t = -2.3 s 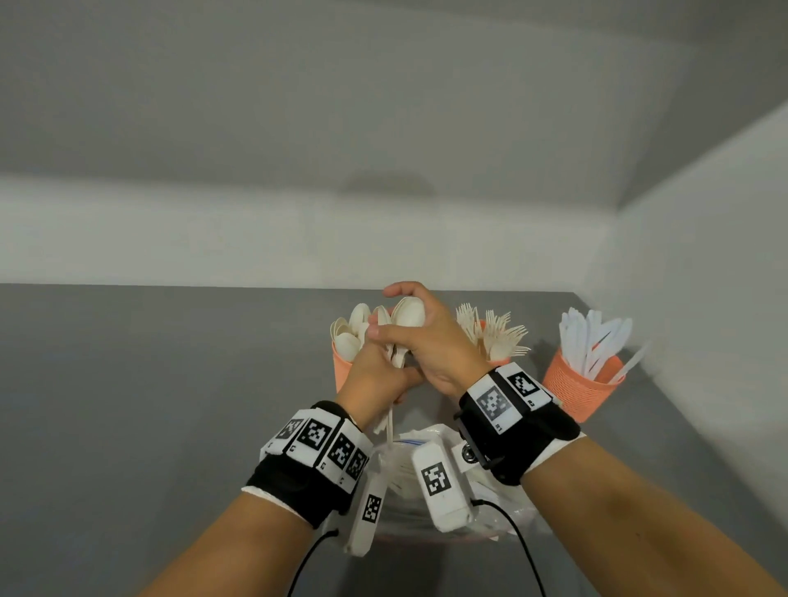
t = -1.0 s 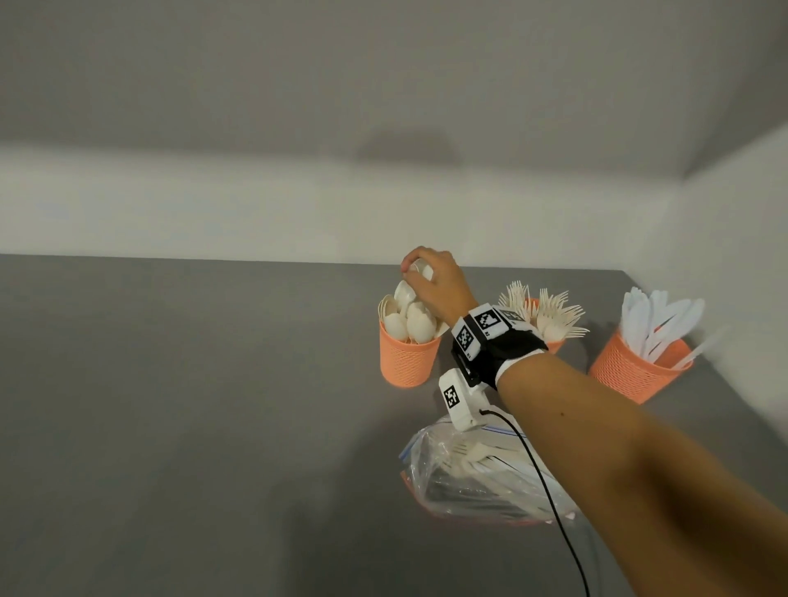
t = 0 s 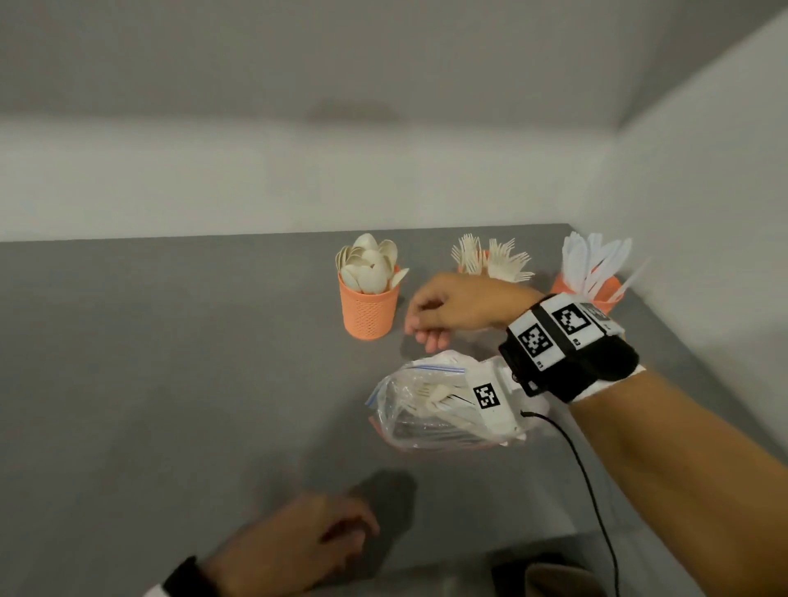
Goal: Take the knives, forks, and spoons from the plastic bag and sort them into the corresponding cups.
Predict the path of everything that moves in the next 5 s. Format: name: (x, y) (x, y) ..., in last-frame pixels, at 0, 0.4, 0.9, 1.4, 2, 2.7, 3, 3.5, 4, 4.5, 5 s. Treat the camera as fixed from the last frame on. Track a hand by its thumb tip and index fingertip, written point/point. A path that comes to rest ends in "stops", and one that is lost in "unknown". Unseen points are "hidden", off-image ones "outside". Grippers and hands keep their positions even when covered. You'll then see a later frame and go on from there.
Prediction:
clear zip plastic bag: (443, 404) (458, 380) (449, 379) (447, 390) (447, 387) (449, 401) stops
bunch of mixed plastic cutlery: hidden (449, 382) (441, 381) (447, 375) (503, 345) (501, 309) (486, 333) (469, 326) (463, 324) (471, 325) (472, 314)
bunch of white knives: hidden hidden hidden hidden hidden hidden hidden hidden (503, 306) (517, 298) (525, 301)

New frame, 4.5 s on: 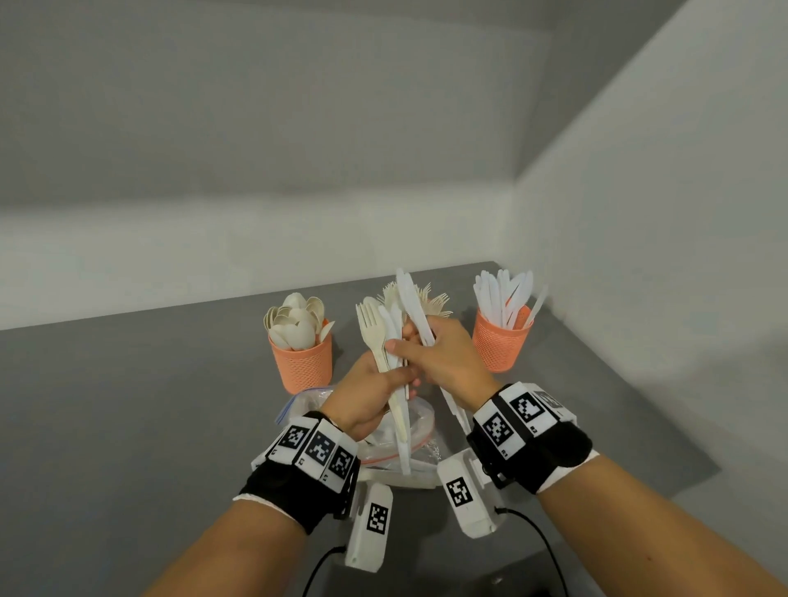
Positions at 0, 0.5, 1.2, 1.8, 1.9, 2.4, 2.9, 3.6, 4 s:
bunch of mixed plastic cutlery: (389, 367) (390, 356) (393, 329) (409, 324) (411, 325) (416, 331) (417, 330) (412, 338) (389, 341)
bunch of white knives: (426, 337) (438, 338) (535, 249) (497, 287) hidden hidden hidden hidden hidden
white plastic knife: hidden hidden hidden (415, 329) (417, 330) (425, 319) (527, 270) hidden hidden
bunch of cream forks: hidden hidden hidden hidden hidden hidden hidden (429, 312) (459, 287)
cream plastic spoon: hidden (371, 322) (371, 295) (393, 292) (396, 292) (404, 297) (410, 302) (410, 303) (388, 310)
left hand: (418, 368)/(429, 344) (417, 334)/(436, 331) (411, 310)/(418, 307) (429, 321)/(444, 310) (431, 323)/(444, 316) (436, 331)/(445, 331) (436, 333)/(451, 327) (437, 326)/(454, 329) (405, 311)/(428, 328)
right hand: (387, 342)/(399, 343) (423, 323)/(416, 313) (531, 230)/(541, 217) (485, 251)/(485, 241) (448, 261)/(445, 259) (427, 290)/(429, 291) (542, 233)/(543, 213) (425, 287)/(418, 296) (473, 243)/(470, 233)

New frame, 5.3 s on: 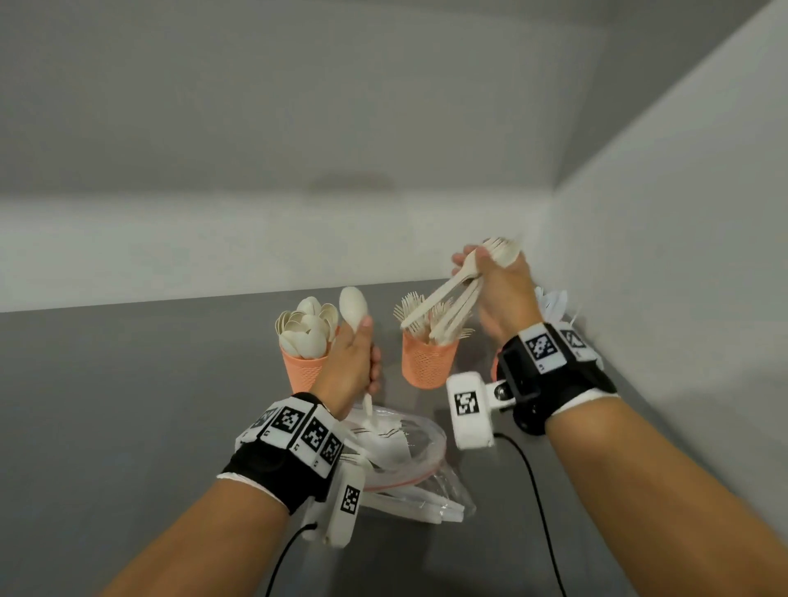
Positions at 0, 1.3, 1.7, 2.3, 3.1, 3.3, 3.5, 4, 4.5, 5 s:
clear zip plastic bag: (400, 463) (400, 463) (400, 463) (400, 463) (400, 463) (380, 450) (391, 466) (366, 451) (363, 455) (335, 449)
bunch of cream forks: (468, 283) (429, 318) hidden hidden hidden hidden hidden hidden hidden hidden
bunch of plastic forks and knives: hidden hidden hidden hidden hidden hidden (383, 472) (396, 440) (477, 372) (426, 384)
left hand: (373, 315)/(376, 337) (355, 324)/(364, 345) (379, 335)/(386, 337) unknown
right hand: (476, 253)/(479, 245) (425, 295)/(423, 282) (344, 310)/(346, 285) unknown

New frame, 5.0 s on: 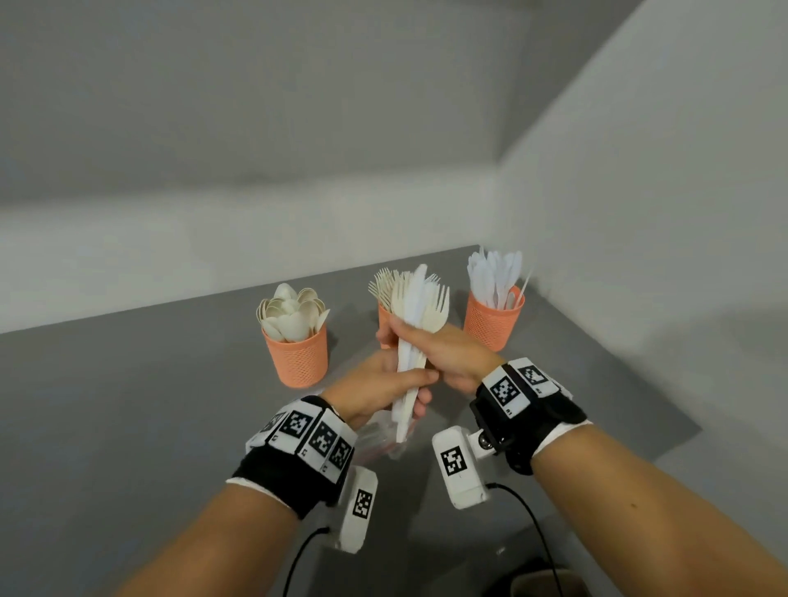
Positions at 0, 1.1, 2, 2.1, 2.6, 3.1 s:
bunch of plastic forks and knives: (414, 342) (409, 342) (406, 332) (408, 327) (411, 318) (407, 310)
bunch of white knives: hidden hidden (468, 302) (460, 310) (476, 284) (519, 271)
left hand: (436, 373)/(438, 375) (429, 335)/(432, 314) (421, 320)/(422, 314) (427, 318)/(431, 310) (417, 308)/(432, 321) (416, 307)/(429, 306)
right hand: (392, 315)/(381, 337) (391, 315)/(409, 315) (458, 256)/(454, 265) (424, 275)/(425, 281) (467, 265)/(468, 274) (512, 269)/(511, 272)

